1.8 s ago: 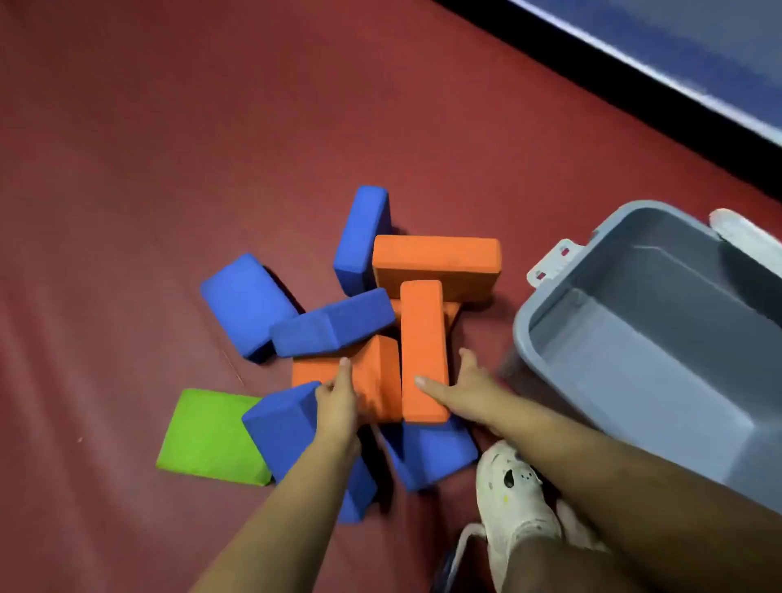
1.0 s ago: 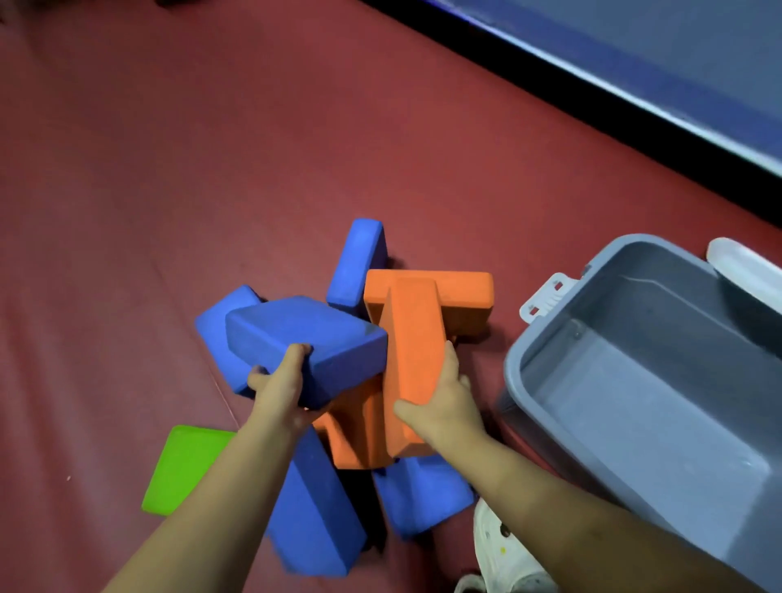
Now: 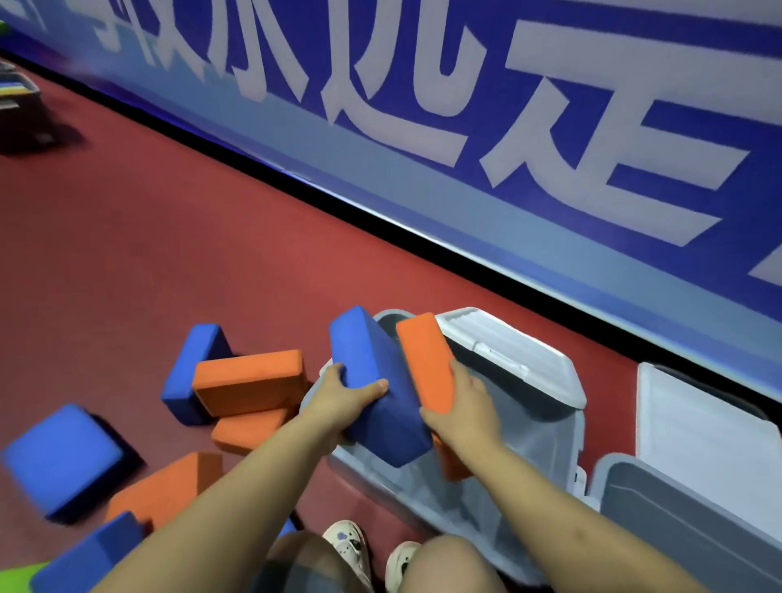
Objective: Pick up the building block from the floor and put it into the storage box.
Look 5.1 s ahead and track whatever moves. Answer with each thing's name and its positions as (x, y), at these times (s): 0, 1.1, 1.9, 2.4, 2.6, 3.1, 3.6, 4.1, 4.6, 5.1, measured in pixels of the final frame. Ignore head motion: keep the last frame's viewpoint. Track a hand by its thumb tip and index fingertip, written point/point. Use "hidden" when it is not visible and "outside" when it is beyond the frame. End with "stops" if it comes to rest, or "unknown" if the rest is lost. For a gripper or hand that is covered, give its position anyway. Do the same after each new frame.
blue foam block: (379, 385) (404, 405) stops
orange foam block: (433, 385) (443, 442) stops
blue foam block: (88, 560) (88, 560) outside (111, 505) (129, 452) (283, 360) (395, 380) (380, 414) stops
orange foam block: (165, 492) (165, 492) (173, 511) (182, 403) (223, 356) (420, 364) (501, 508) (519, 476) stops
left hand: (389, 376)/(344, 362) (144, 491)/(95, 487) (72, 592)/(113, 528) (80, 506)/(50, 460) (111, 443)/(53, 420) (293, 354)/(233, 324) (422, 368)/(373, 332) (342, 353)/(319, 330) (171, 431)/(154, 431) outside
right hand: (421, 407)/(451, 357) (221, 473)/(242, 461) (179, 520)/(233, 473) (175, 427)/(220, 374) (214, 389)/(259, 332) (418, 404)/(443, 347) (481, 423)/(483, 394) (397, 398)/(403, 371) (215, 450)/(233, 441) (212, 556)/(236, 550)

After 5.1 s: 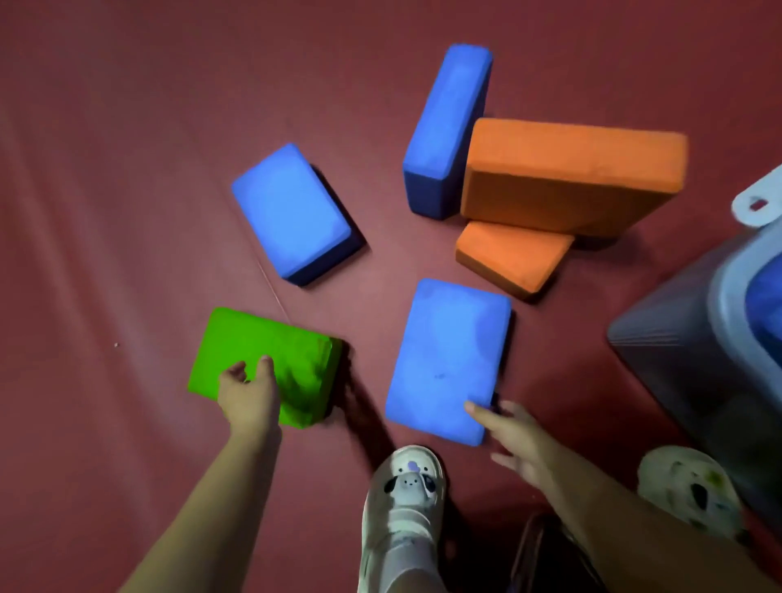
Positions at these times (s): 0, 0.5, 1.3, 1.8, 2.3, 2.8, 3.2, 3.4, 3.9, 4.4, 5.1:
green foam block: (265, 364) (269, 366) (274, 358) (278, 344) (273, 338) (286, 358) (321, 271) (411, 182) outside outside outside
blue foam block: (448, 359) (452, 358) (447, 357) (429, 358) (417, 345) (425, 321) (458, 238) (581, 163) outside outside outside
left hand: (266, 359)/(247, 370) (300, 390)/(313, 397) (297, 374)/(317, 386) (319, 357)/(328, 368) (318, 345)/(338, 352) (334, 360)/(341, 367) (341, 355)/(268, 344) (487, 362)/(307, 260) unknown
right hand: (462, 406)/(480, 400) (464, 392)/(476, 389) (453, 398)/(458, 393) (444, 394)/(448, 391) (433, 377)/(441, 383) (437, 344)/(486, 337) (492, 313)/(591, 220) outside unknown

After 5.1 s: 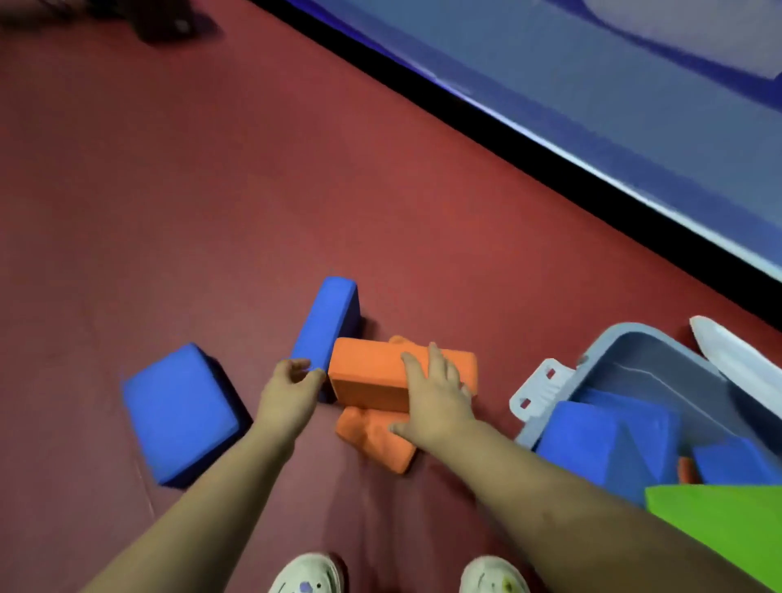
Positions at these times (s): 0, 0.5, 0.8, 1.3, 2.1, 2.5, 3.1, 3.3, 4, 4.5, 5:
blue foam block: (326, 330) (325, 330) (324, 328) (300, 359) (465, 458) outside (745, 492) (735, 503) (704, 496) stops
orange foam block: (401, 374) (405, 371) (405, 374) (420, 353) outside outside outside outside outside stops
left hand: (319, 373)/(310, 365) (333, 373)/(298, 369) (337, 377)/(300, 359) (305, 367)/(266, 374) outside/(382, 534) outside outside/(781, 529) outside/(768, 534) outside/(330, 481) (226, 463)/(207, 455) (206, 442)/(163, 446)
right hand: (385, 424)/(402, 346) (412, 402)/(394, 356) (408, 407)/(394, 355) (405, 399)/(410, 324) outside unknown

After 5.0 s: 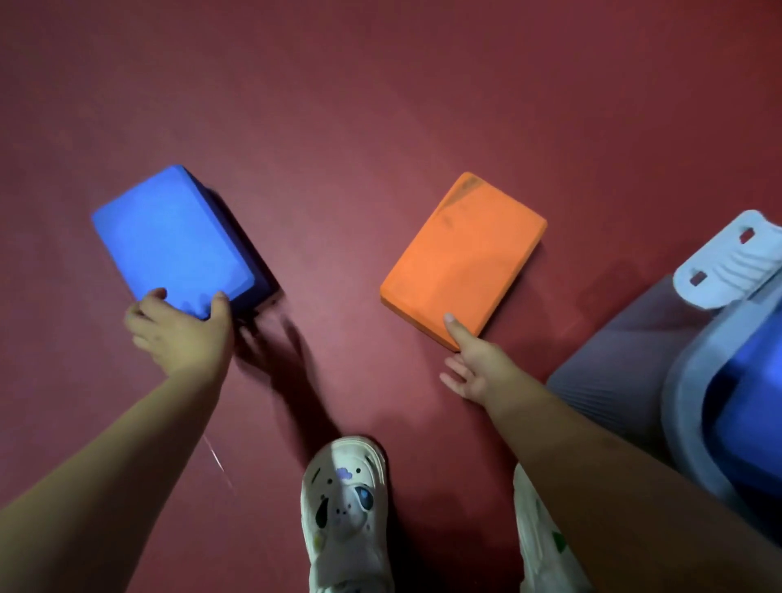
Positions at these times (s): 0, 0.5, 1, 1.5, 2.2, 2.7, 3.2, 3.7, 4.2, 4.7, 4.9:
blue foam block: (177, 242) (180, 252) (201, 249) (190, 248) hidden hidden hidden hidden hidden hidden hidden
orange foam block: (463, 259) (462, 258) (372, 228) (353, 244) outside hidden hidden hidden hidden hidden hidden
left hand: (215, 297)/(159, 296) (205, 300)/(199, 320) (219, 287)/(223, 298) (218, 275)/(200, 295) unknown
right hand: (439, 315)/(450, 337) (436, 310)/(441, 329) (383, 293)/(443, 272) (360, 294)/(429, 261) unknown

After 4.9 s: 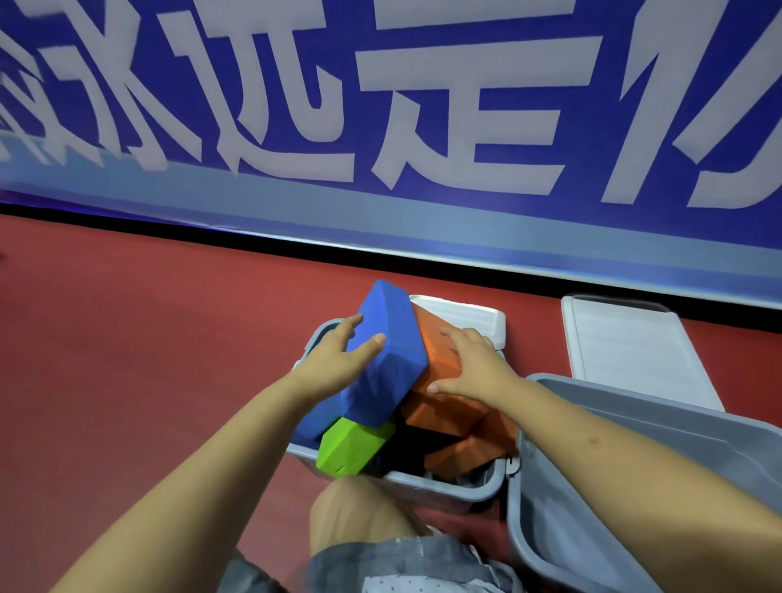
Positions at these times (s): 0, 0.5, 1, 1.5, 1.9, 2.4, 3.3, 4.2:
blue foam block: (381, 352) (443, 336) (443, 336) hidden hidden hidden hidden hidden
orange foam block: (437, 352) (442, 374) stops
left hand: (385, 335)/(364, 311) (426, 287)/(402, 259) (586, 330)/(573, 295) outside outside outside outside outside
right hand: (427, 388)/(440, 324) (440, 355)/(455, 290) (584, 383)/(635, 342) outside outside outside outside outside

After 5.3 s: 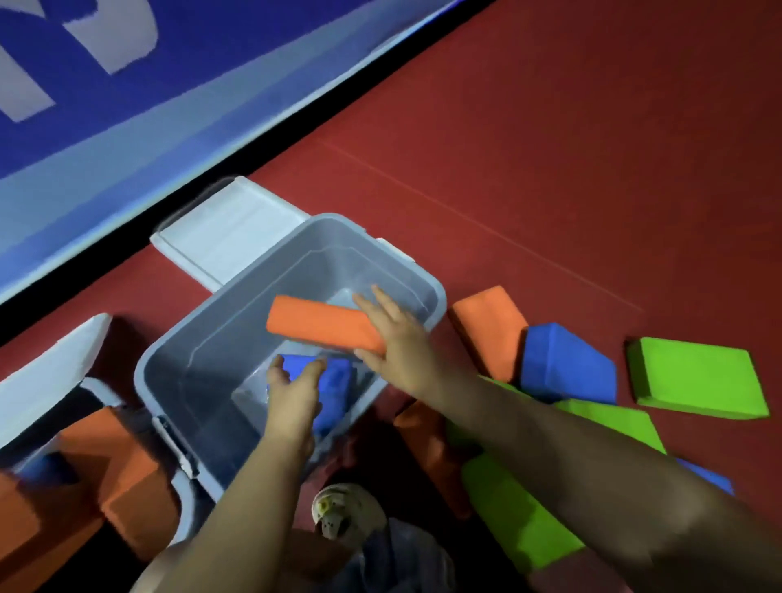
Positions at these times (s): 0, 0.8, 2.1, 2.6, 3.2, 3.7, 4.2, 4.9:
blue foam block: (318, 389) (332, 338) stops
orange foam block: (328, 324) (380, 310) stops
green foam block: (611, 424) (621, 449) (430, 335) (402, 322) (303, 349) (267, 393) stops
green foam block: (519, 514) (519, 514) (519, 514) (525, 492) (439, 295) (340, 336) stops
left hand: (322, 356)/(286, 347) (511, 396)/(499, 390) (438, 391)/(391, 367) (432, 383)/(370, 371) (314, 399)/(271, 430) (335, 360)/(343, 365) (415, 353)/(435, 358) (405, 364)/(414, 363)
right hand: (360, 352)/(359, 295) (589, 451)/(572, 477) (522, 502)/(498, 432) (504, 478)/(522, 424) (434, 326)/(479, 253) (378, 342)/(399, 318) (472, 413)/(462, 435) (497, 418)/(466, 424)

